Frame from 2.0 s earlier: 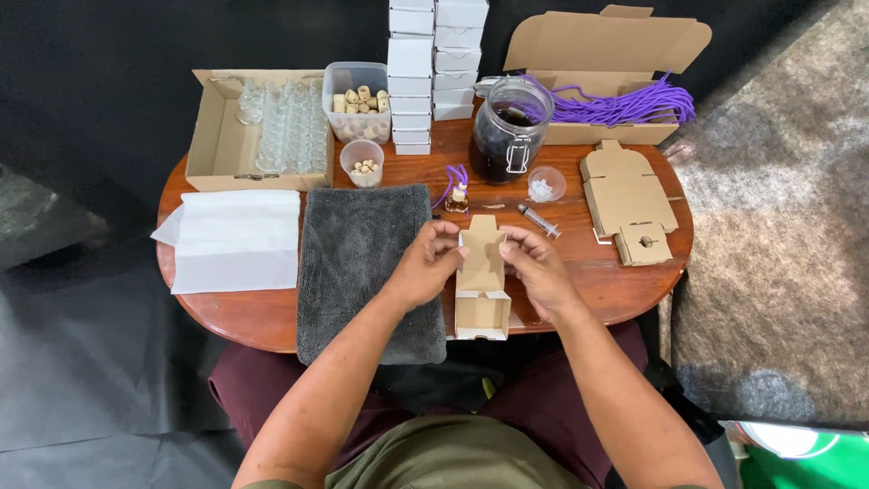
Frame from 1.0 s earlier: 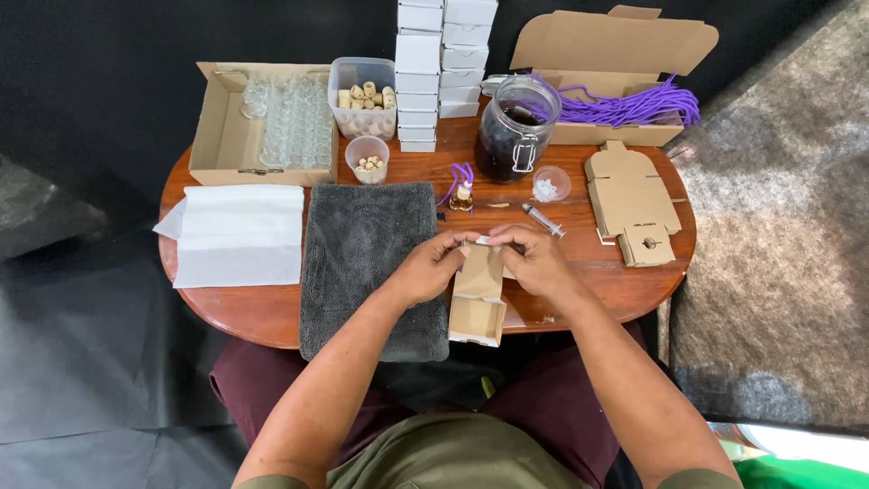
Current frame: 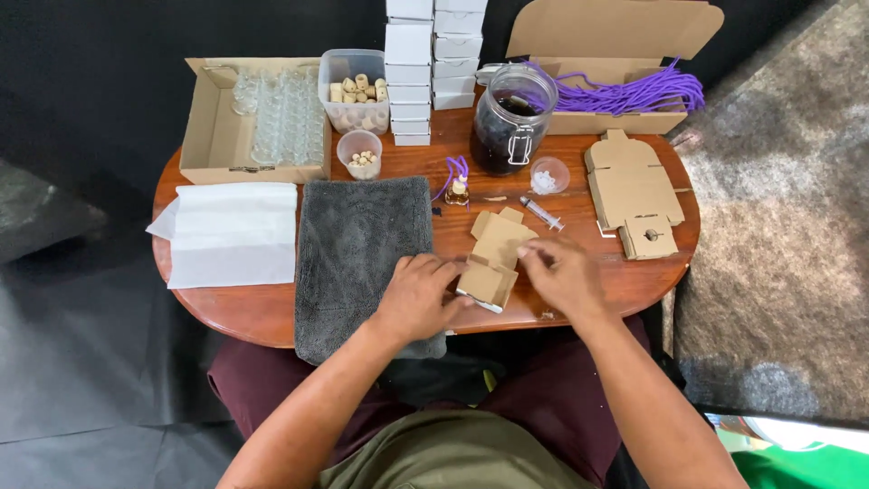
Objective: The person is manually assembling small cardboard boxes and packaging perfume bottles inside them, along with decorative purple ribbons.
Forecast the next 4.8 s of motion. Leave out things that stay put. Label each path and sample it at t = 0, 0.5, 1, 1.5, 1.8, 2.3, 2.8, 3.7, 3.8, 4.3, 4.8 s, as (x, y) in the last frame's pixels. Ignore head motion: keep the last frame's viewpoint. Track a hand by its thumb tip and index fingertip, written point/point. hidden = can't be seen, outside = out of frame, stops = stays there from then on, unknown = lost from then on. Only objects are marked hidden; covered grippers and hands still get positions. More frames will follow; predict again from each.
left hand: (467, 305)/(464, 269) (450, 264)/(446, 258) (454, 253)/(454, 246) (454, 259)/(452, 249) (454, 260)/(457, 241) (455, 258)/(459, 241) (454, 260)/(458, 241) (456, 260)/(452, 251) (456, 260)/(451, 251) (456, 262)/(454, 246) (459, 260)/(458, 241)
right hand: (524, 254)/(521, 245) (491, 283)/(495, 257) (489, 267)/(487, 255) (472, 261)/(469, 256) stops

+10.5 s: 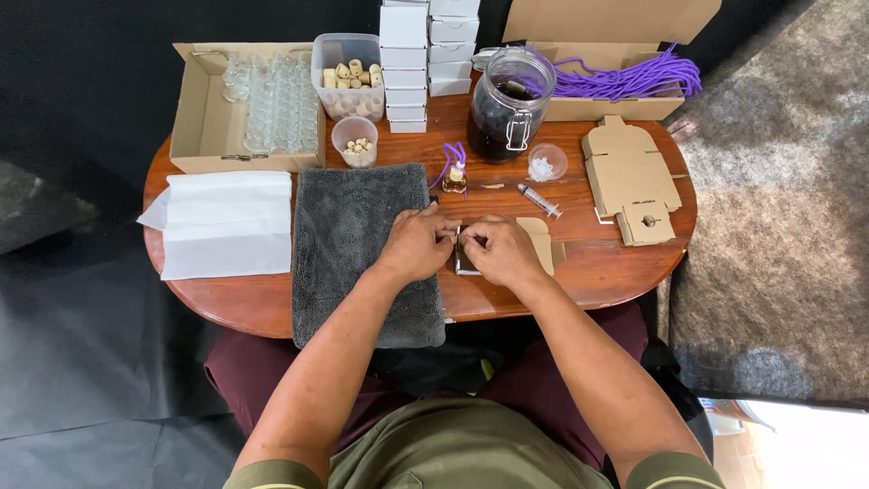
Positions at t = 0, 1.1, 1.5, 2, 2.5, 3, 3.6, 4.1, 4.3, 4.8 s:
small folding cardboard box: (500, 247) (500, 248) (500, 248) (499, 249) (499, 247) (477, 255) (486, 254) (496, 254) (482, 254) (458, 245)
left hand: (451, 241)/(458, 227) (450, 241)/(448, 242) (450, 241)/(448, 242) (448, 241)/(449, 240) (439, 236)/(465, 222) (451, 271)/(468, 255) (477, 289)/(473, 284) (534, 294)/(519, 283) (498, 262)/(494, 254) (492, 254)/(495, 243)
right hand: (465, 244)/(468, 246) (466, 244)/(464, 241) (465, 243)/(464, 240) (465, 242)/(462, 238) (461, 275)/(464, 261) (509, 278)/(501, 286) (532, 264)/(529, 250) (541, 254)/(538, 225) (523, 256)/(522, 228) (515, 252)/(512, 225)

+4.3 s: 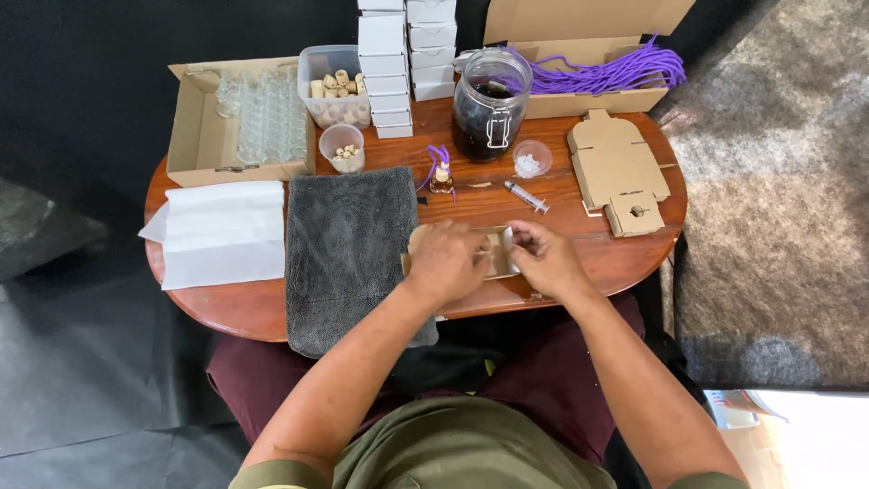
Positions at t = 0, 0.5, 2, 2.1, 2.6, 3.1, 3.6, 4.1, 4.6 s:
small folding cardboard box: (471, 253) (448, 244) (477, 239) stops
left hand: (487, 259)/(482, 251) (481, 252)/(484, 241) (514, 240)/(513, 235) stops
right hand: (512, 253)/(510, 225) (503, 249)/(500, 222) (527, 241)/(520, 219) (527, 240)/(519, 218) (526, 238)/(520, 219) (525, 244)/(522, 245) (528, 240)/(518, 239) stops

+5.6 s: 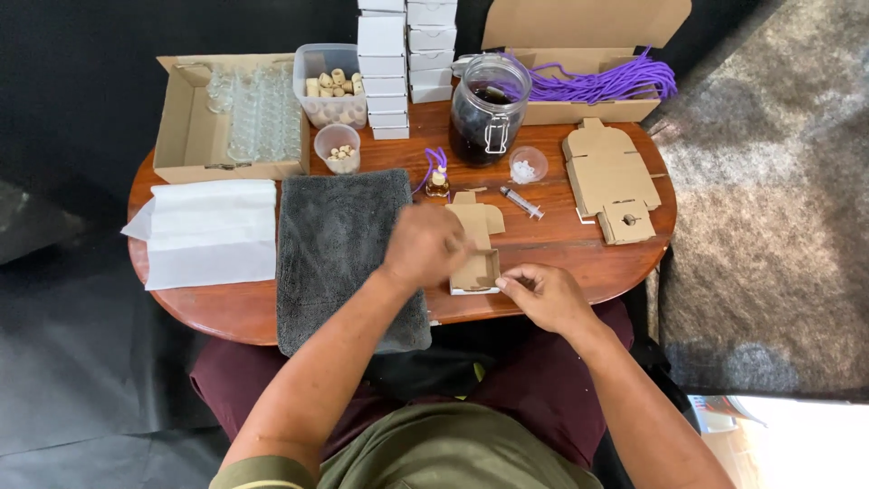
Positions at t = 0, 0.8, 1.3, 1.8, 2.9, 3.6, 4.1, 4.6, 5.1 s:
small folding cardboard box: (474, 251) (457, 235) (457, 235) (457, 235) (452, 232) stops
small perfume bottle with purple cord: (437, 183) (434, 179) (472, 217) (459, 244) (447, 252) (453, 255) stops
left hand: (475, 244)/(461, 241) (444, 184)/(433, 172) (482, 220)/(466, 212) (438, 208)/(444, 212) (430, 243)/(440, 234) (433, 243)/(444, 240) (446, 245)/(439, 247) (447, 250)/(443, 248) (445, 245)/(449, 219)
right hand: (502, 283)/(501, 277) (486, 277)/(493, 245) (468, 233)/(474, 198) (458, 258)/(450, 231) (450, 266)/(453, 256) (461, 253)/(455, 249) (452, 254)/(442, 213) (470, 230)/(464, 209) (473, 244)/(464, 240)

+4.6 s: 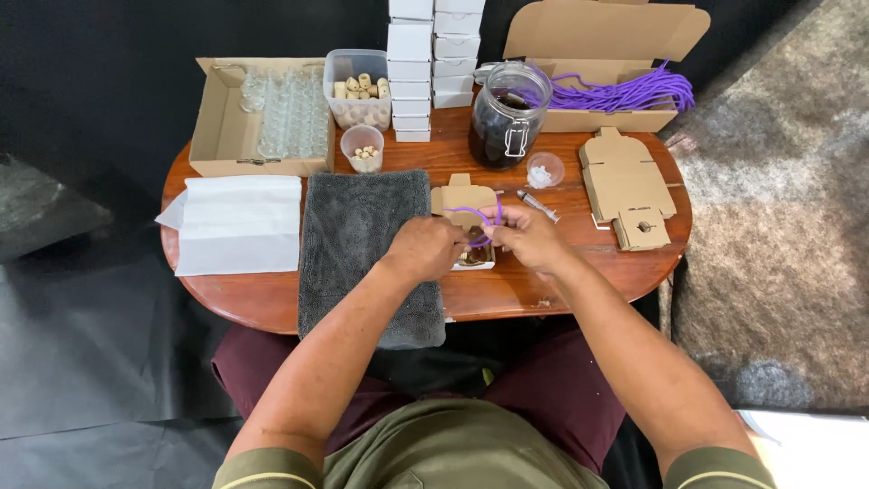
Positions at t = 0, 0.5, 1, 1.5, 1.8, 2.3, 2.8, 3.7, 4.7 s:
left hand: (463, 248)/(460, 246) (461, 244)/(466, 219) (459, 242)/(455, 241) (465, 231)/(467, 226) (457, 236)/(461, 231) (455, 242)/(458, 237) (451, 238)/(453, 228) (459, 275)/(453, 250) (461, 275)/(457, 228)
right hand: (486, 230)/(481, 210) (489, 244)/(479, 240) (487, 244)/(475, 233) (488, 233)/(481, 225) (486, 238)/(480, 233) (486, 240)/(476, 236) (484, 246)/(485, 244) (485, 257)/(482, 242) (493, 207)/(493, 186)

